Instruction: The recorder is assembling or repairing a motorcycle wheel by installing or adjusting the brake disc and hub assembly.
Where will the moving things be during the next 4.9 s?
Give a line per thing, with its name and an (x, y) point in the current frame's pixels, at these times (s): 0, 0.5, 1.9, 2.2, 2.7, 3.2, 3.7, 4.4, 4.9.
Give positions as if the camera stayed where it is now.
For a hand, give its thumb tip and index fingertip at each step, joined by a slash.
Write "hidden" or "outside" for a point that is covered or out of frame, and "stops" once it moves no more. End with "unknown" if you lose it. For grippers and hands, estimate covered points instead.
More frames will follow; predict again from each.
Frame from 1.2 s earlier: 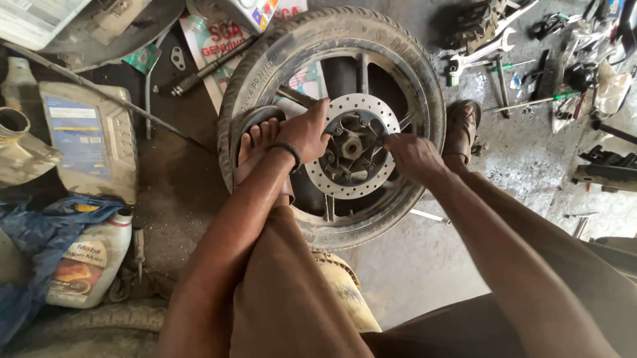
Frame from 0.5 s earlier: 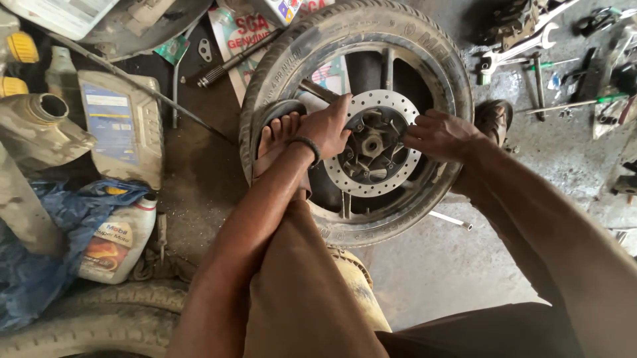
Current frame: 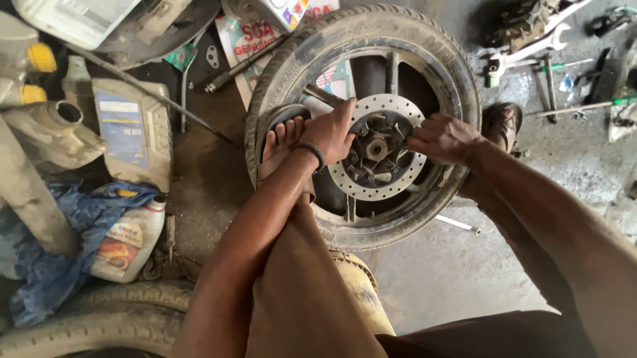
small metal hex key: (407, 141) (403, 141) (405, 145) (379, 173) (371, 173) (369, 168) (366, 168) stops
right hand: (425, 145)/(417, 143) (403, 141)/(414, 138) (412, 143)/(414, 144) (375, 184)/(377, 178) (374, 174)/(377, 174) (380, 174)/(379, 177) (377, 168)/(379, 175) (378, 170)/(380, 176) (364, 179)/(376, 180)

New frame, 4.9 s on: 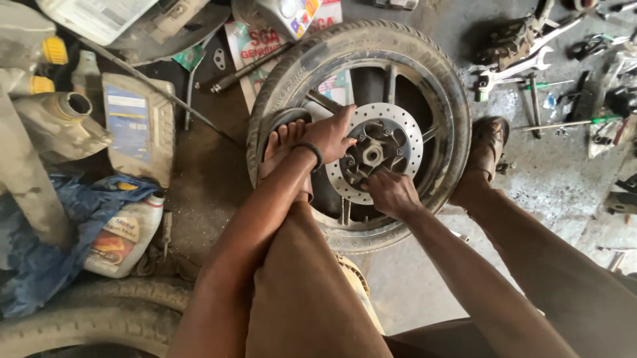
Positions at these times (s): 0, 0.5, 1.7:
left hand: (353, 142)/(351, 107) (352, 141)/(349, 104) (416, 146)/(452, 98)
right hand: (363, 186)/(375, 187) (362, 183)/(374, 189) (446, 154)/(449, 135)

